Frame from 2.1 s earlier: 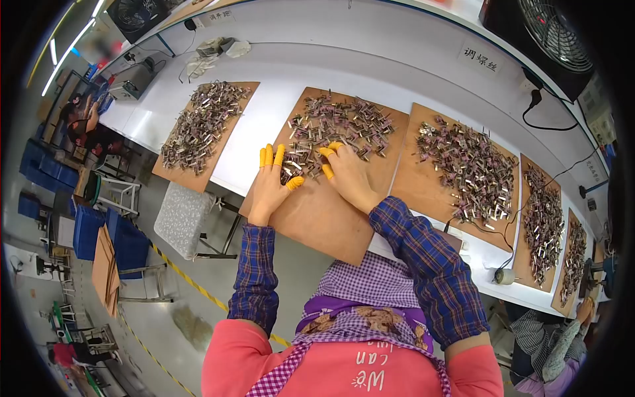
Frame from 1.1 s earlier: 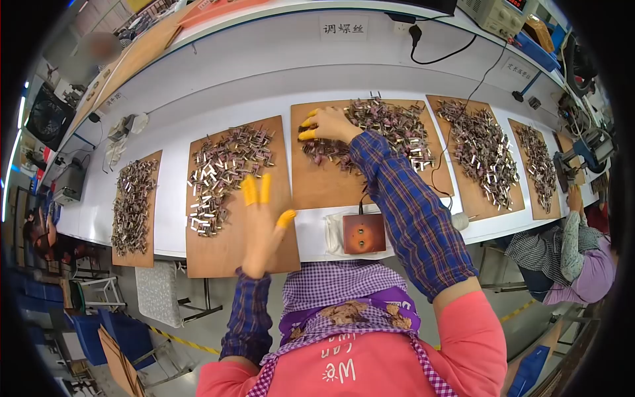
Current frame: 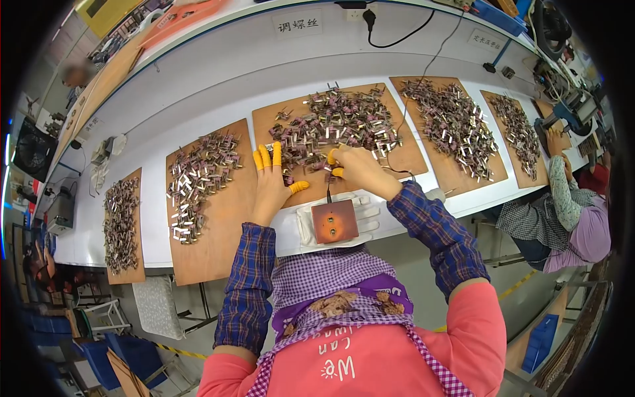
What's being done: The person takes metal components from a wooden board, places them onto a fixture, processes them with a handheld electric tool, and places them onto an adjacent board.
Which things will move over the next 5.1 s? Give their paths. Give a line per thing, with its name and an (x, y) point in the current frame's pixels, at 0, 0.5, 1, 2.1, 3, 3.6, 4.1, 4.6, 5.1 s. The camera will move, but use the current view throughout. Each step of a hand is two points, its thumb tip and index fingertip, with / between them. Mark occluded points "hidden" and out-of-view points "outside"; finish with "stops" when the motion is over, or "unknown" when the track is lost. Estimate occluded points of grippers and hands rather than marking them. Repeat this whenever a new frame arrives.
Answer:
gray corded electric screwdriver: (436, 196) (436, 196) hidden hidden (437, 172) (407, 179) (443, 189) (421, 187) (383, 194)
small metal and pink component: hidden hidden hidden hidden (285, 180) (290, 194) (287, 197) (314, 222) (329, 231)
left hand: (305, 183)/(275, 145) (305, 183)/(274, 145) (324, 182)/(309, 140) (304, 189)/(290, 159) (288, 189)/(277, 174) (284, 189)/(283, 184) (287, 196)/(284, 183) (318, 231)/(314, 219) (334, 238)/(330, 226)
right hand: (337, 172)/(336, 163) (347, 169)/(347, 163) (364, 157)/(367, 151) (361, 138)/(362, 129) (416, 183)/(429, 162) (389, 185)/(390, 166) (423, 185)/(424, 170) (392, 186)/(400, 168) (346, 199)/(355, 178)

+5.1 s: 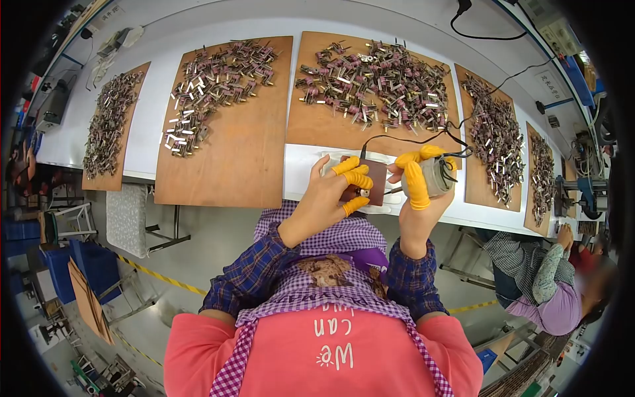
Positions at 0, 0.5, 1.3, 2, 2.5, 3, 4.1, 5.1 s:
gray corded electric screwdriver: (432, 176) (405, 177) (400, 181) (454, 180) (454, 181) (452, 182) (413, 179) (401, 183)
small metal and pink component: (358, 192) (355, 191) (354, 192) (216, 129) stops
small metal and pink component: hidden hidden hidden (308, 95) (316, 126) (318, 130) (361, 193) (353, 193)
left hand: (359, 201)/(359, 186) (359, 200)/(358, 182) (360, 202)/(355, 189) (308, 107)/(301, 84) (307, 132)/(302, 123) (308, 137)/(318, 127) (362, 206)/(362, 179) (363, 202)/(362, 180)
right hand: (406, 167)/(421, 149) (375, 170)/(400, 150) (366, 177)/(393, 155) (447, 166)/(458, 158) (449, 166)/(457, 157) (448, 167)/(456, 157) (383, 169)/(407, 152) (368, 175)/(398, 153)

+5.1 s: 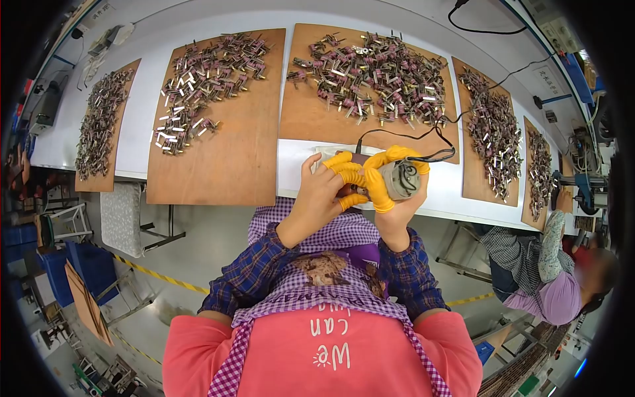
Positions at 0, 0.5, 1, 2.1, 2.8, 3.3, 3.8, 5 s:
gray corded electric screwdriver: (399, 180) (389, 191) (444, 177) (453, 177) (439, 180) (406, 177) (405, 178) (434, 191)
small metal and pink component: (349, 190) (348, 192) (277, 142) (227, 115) stops
small metal and pink component: hidden hidden hidden (307, 115) (357, 188) (353, 189) (352, 188) (342, 179)
left hand: (359, 198)/(357, 176) (357, 198)/(357, 178) (287, 148)/(280, 131) (305, 112)/(309, 102) (360, 199)/(360, 181) (359, 201)/(352, 184) (359, 199)/(355, 182) (354, 186)/(347, 172)
right hand: (364, 172)/(395, 149) (352, 183)/(382, 161) (435, 161)/(449, 149) (443, 164)/(458, 155) (414, 166)/(440, 151) (376, 167)/(402, 148) (372, 169)/(402, 149) (413, 179)/(436, 155)

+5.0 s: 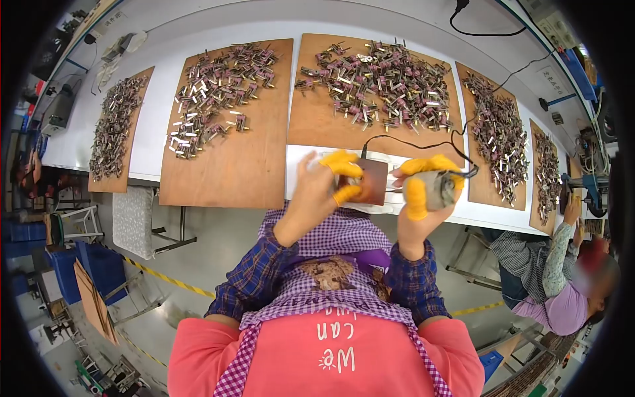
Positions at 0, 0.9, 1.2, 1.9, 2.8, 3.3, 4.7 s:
gray corded electric screwdriver: (433, 190) (455, 187) (454, 186) (447, 183) (399, 176) (389, 181) hidden
small metal and pink component: (346, 182) (249, 134) stops
small metal and pink component: hidden (318, 117) (315, 122) (361, 184) (355, 191) (351, 192) (232, 122)
left hand: (358, 189)/(351, 175) (310, 113)/(313, 103) (316, 123)/(315, 114) (363, 196)/(364, 172) (364, 200)/(359, 186) (362, 203)/(359, 186) (306, 126)/(309, 116)
right hand: (412, 178)/(434, 155) (440, 173)/(460, 164) (444, 172)/(461, 163) (429, 168)/(453, 157) (364, 172)/(395, 149) (358, 177)/(385, 152) unknown

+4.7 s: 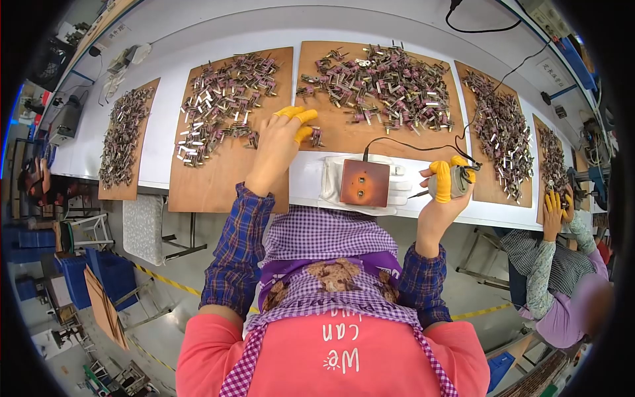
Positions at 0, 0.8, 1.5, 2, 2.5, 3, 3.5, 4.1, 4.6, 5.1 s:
gray corded electric screwdriver: hidden (433, 176) (401, 177) (400, 179) (403, 185) (389, 183) (392, 183) (470, 182) (464, 186) (465, 184)
small metal and pink component: (314, 137) (362, 193) (357, 193) (359, 194) (356, 195) (351, 196) (353, 196) (249, 142) (240, 141) (240, 141)
small metal and pink component: hidden hidden hidden hidden hidden hidden hidden hidden (361, 116) (325, 131)
left hand: (307, 132)/(311, 122) (371, 202)/(367, 186) (369, 203)/(364, 188) (371, 203)/(368, 179) (369, 202)/(366, 180) (368, 204)/(366, 185) (367, 205)/(365, 186) (264, 145)/(257, 129) (355, 121)/(351, 106) (322, 126)/(318, 116)

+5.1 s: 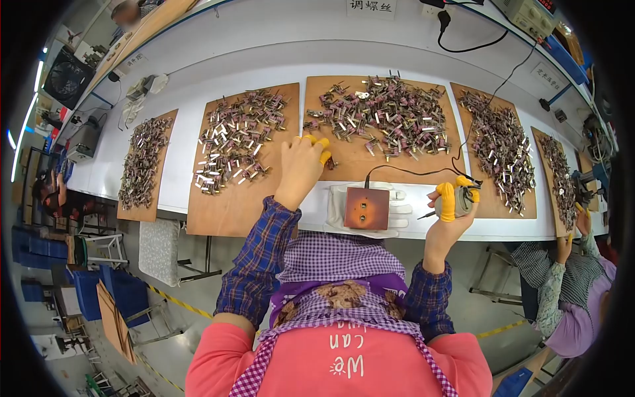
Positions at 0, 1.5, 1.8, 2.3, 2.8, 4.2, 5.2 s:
gray corded electric screwdriver: (456, 201) (401, 197) (393, 197) (385, 207) (419, 195) (441, 200) (399, 197)
small metal and pink component: (329, 162) (365, 218) (362, 218) (357, 218) (309, 179) hidden hidden
small metal and pink component: hidden hidden hidden hidden hidden (319, 160) (360, 217)
left hand: (326, 158)/(322, 149) (368, 226)/(363, 213) (368, 225)/(361, 213) (366, 225)/(360, 215) (312, 187)/(308, 175) (317, 156)/(319, 145) (370, 228)/(364, 211)
right hand: (449, 188)/(460, 178) (377, 191)/(395, 171) (364, 196)/(388, 172) (355, 207)/(376, 182) (402, 188)/(420, 170) (430, 188)/(444, 176) (377, 191)/(397, 170)

